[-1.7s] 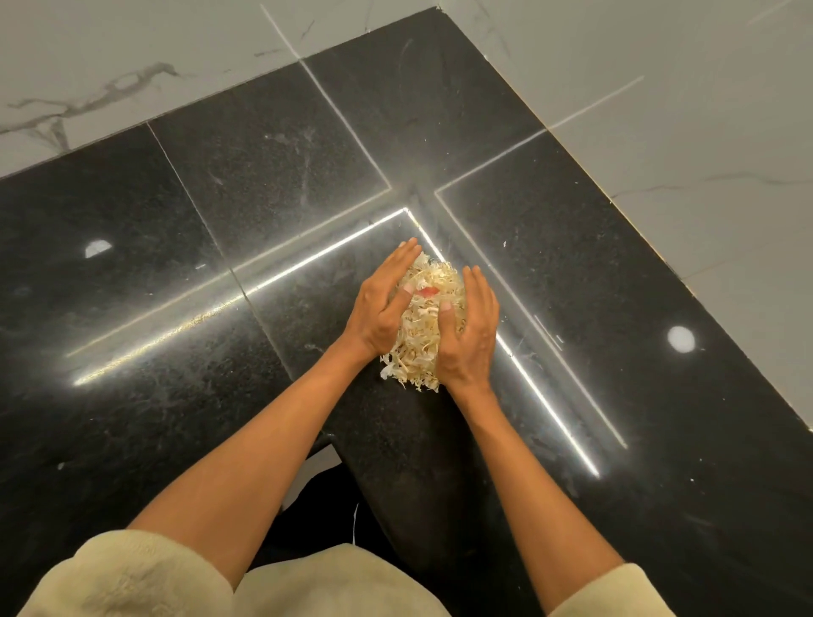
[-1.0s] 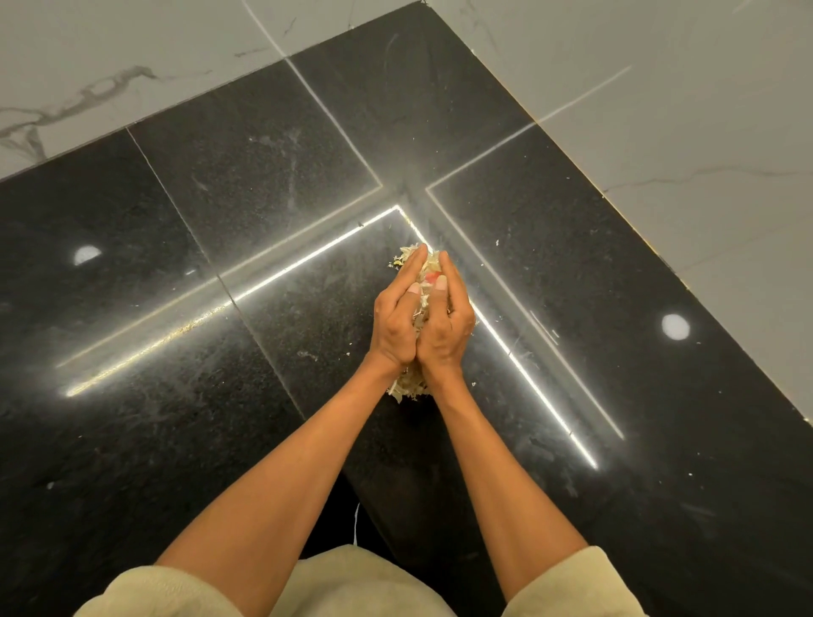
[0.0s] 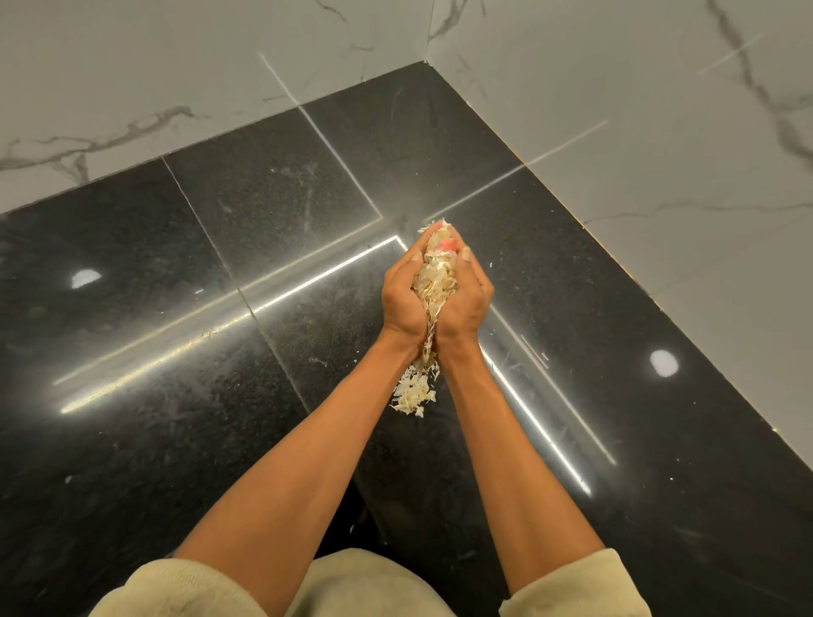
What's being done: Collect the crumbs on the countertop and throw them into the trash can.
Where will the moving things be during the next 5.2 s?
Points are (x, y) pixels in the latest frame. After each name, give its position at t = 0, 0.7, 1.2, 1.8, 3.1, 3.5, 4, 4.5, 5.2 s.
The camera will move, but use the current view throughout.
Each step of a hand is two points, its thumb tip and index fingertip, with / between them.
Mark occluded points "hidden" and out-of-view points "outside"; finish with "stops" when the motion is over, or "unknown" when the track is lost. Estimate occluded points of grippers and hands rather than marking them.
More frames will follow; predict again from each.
large bunch of pale shredded crumbs with a pink bit: (437, 275) (437, 260) (359, 318) outside outside outside outside outside hidden
left hand: (420, 257)/(438, 235) (418, 255)/(438, 231) (319, 328)/(354, 281) outside/(47, 610) outside outside outside outside (264, 499)/(296, 459)
right hand: (459, 258)/(441, 247) (456, 250)/(441, 231) (368, 318)/(342, 301) outside outside outside outside outside (342, 526)/(371, 488)

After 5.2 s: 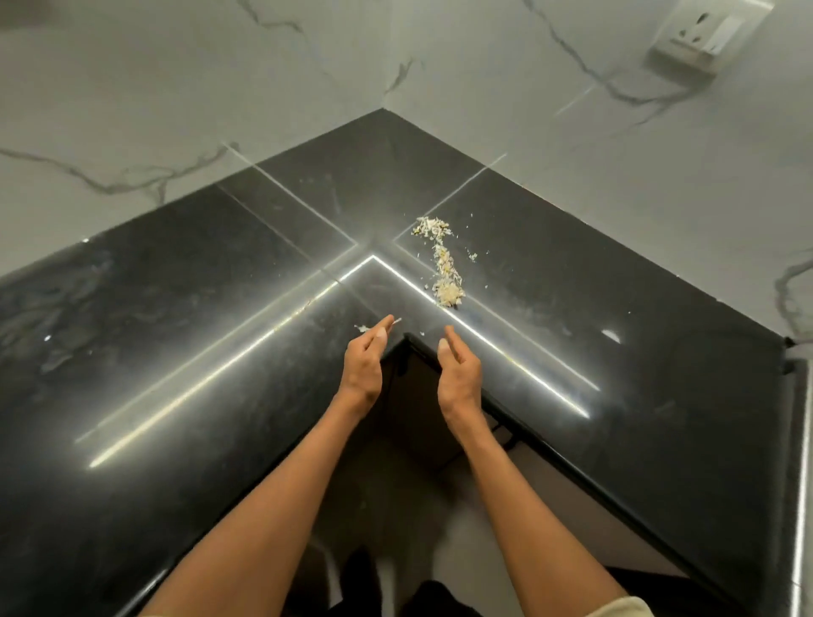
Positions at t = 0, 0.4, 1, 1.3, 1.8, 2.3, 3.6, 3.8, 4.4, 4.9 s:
small bunch of pale shredded crumbs: (443, 265) (443, 265) (443, 265) (443, 265) (443, 265) (440, 246) (438, 252) (438, 249) (438, 260) (436, 258)
left hand: (387, 330)/(394, 319) (348, 311)/(347, 293) (362, 273)/(353, 260) (387, 262)/(375, 249) (416, 260)/(402, 247) (415, 262)/(404, 248) (419, 220)/(414, 199) (429, 217)/(424, 195) (426, 249)/(419, 216) (423, 244)/(416, 219)
right hand: (440, 343)/(447, 329) (361, 352)/(364, 313) (401, 292)/(404, 263) (395, 293)/(393, 265) (430, 319)/(433, 285) (452, 272)/(459, 242) (464, 213)/(466, 202) (450, 226)/(445, 213) (469, 227)/(472, 216) (448, 225)/(447, 217)

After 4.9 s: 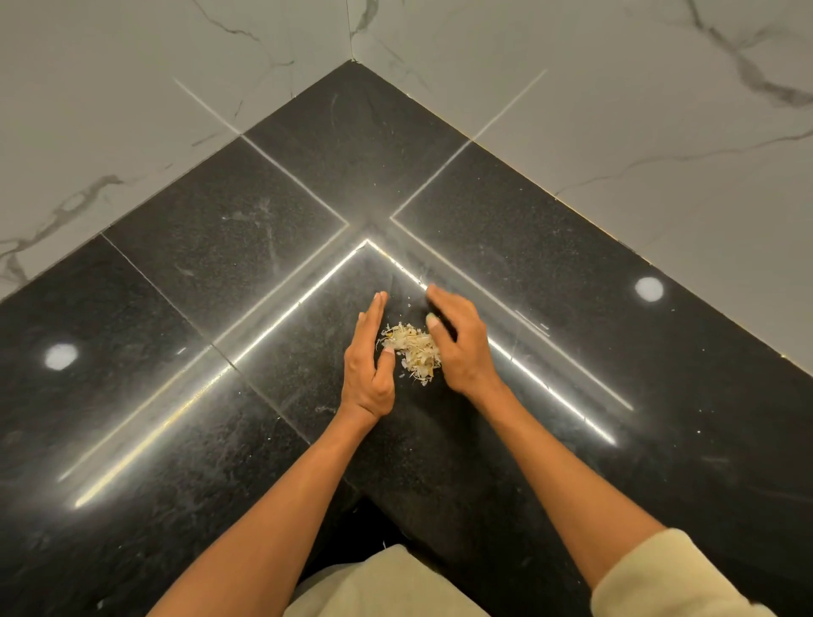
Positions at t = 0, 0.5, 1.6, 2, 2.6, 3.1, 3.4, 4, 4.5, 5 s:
small bunch of pale shredded crumbs: (414, 350) (405, 357) (425, 354) (428, 365) (456, 372) (447, 376) (441, 372) (427, 367) (421, 407) (418, 399)
left hand: (389, 349)/(379, 301) (386, 347)/(383, 303) (418, 359)/(419, 311) (423, 358)/(417, 311) (457, 363)/(448, 318) (433, 364)/(427, 321) (400, 367)/(395, 327) (372, 405)/(364, 365) (366, 432)/(354, 391) (370, 478)/(350, 435)
right hand: (428, 314)/(429, 287) (420, 360)/(413, 330) (442, 352)/(442, 324) (562, 386)/(594, 356) (578, 397)/(633, 385) (481, 384)/(510, 346) (433, 379)/(459, 339) (445, 307)/(424, 285) (428, 398)/(391, 379) (432, 375)/(400, 349)

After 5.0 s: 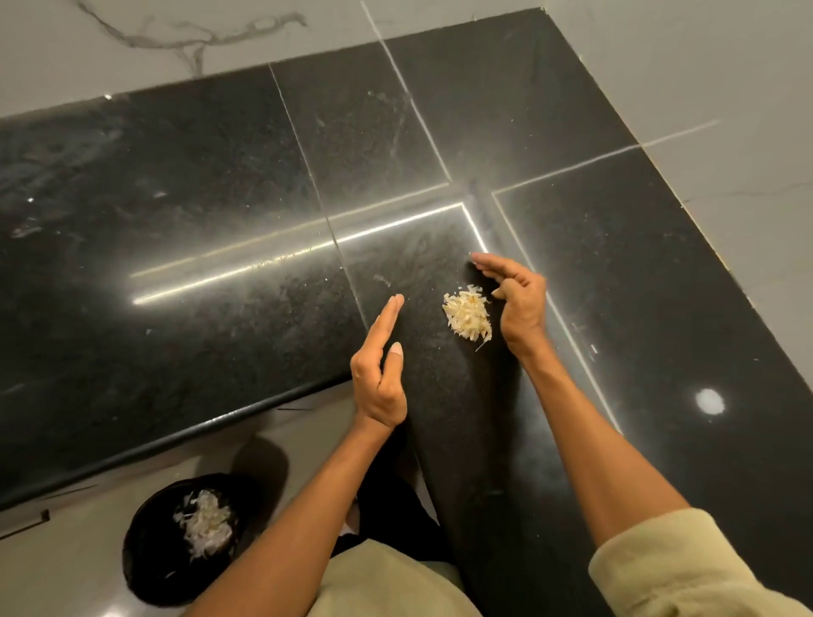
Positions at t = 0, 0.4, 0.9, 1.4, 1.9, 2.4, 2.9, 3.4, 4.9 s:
small bunch of pale shredded crumbs: (467, 314) (448, 342) (447, 343) (443, 383) (447, 410) (447, 410) (435, 413) (388, 454) (385, 442)
left hand: (400, 348)/(399, 306) (412, 402)/(398, 356) (385, 411)/(379, 370) (369, 428)/(374, 389) (366, 444)/(366, 406) (367, 442)/(372, 404) (369, 441)/(371, 405) (369, 444)/(367, 405) (375, 439)/(371, 408)
right hand: (492, 296)/(473, 265) (470, 357)/(448, 317) (455, 298)/(422, 278) (442, 371)/(405, 353) (463, 363)/(434, 335) (480, 384)/(453, 354) (451, 410)/(426, 377) (416, 430)/(385, 402) (428, 461)/(433, 405)

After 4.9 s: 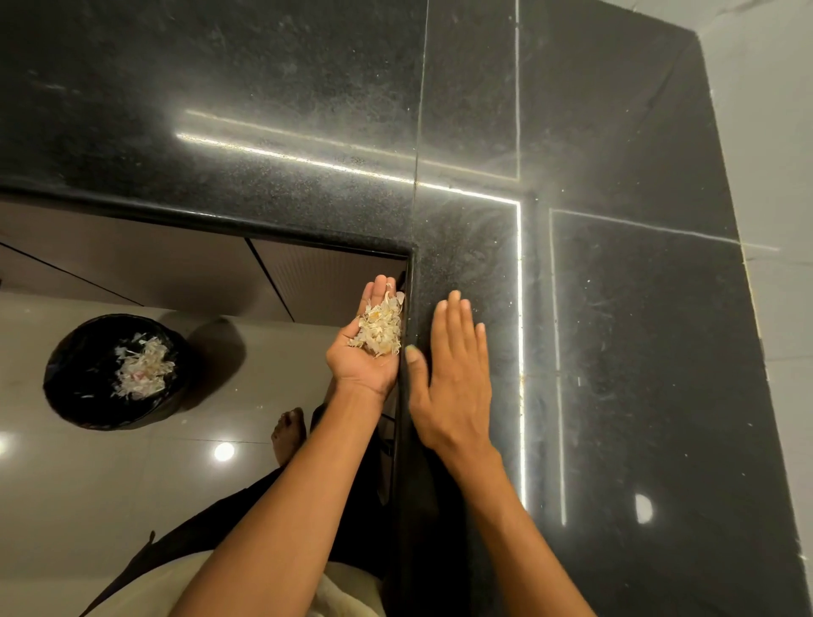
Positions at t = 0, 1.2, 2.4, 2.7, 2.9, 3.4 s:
small bunch of pale shredded crumbs: (379, 326) (290, 320) outside (16, 382) (39, 378) (78, 374)
left hand: (370, 320)/(382, 288) (278, 315)/(289, 277) outside outside/(21, 353) (31, 371)/(49, 354) (46, 372)/(78, 359)
right hand: (421, 346)/(449, 301) (340, 284)/(352, 265) (27, 364)/(20, 351) (44, 369)/(36, 353) (60, 367)/(43, 355) (101, 368)/(90, 365)

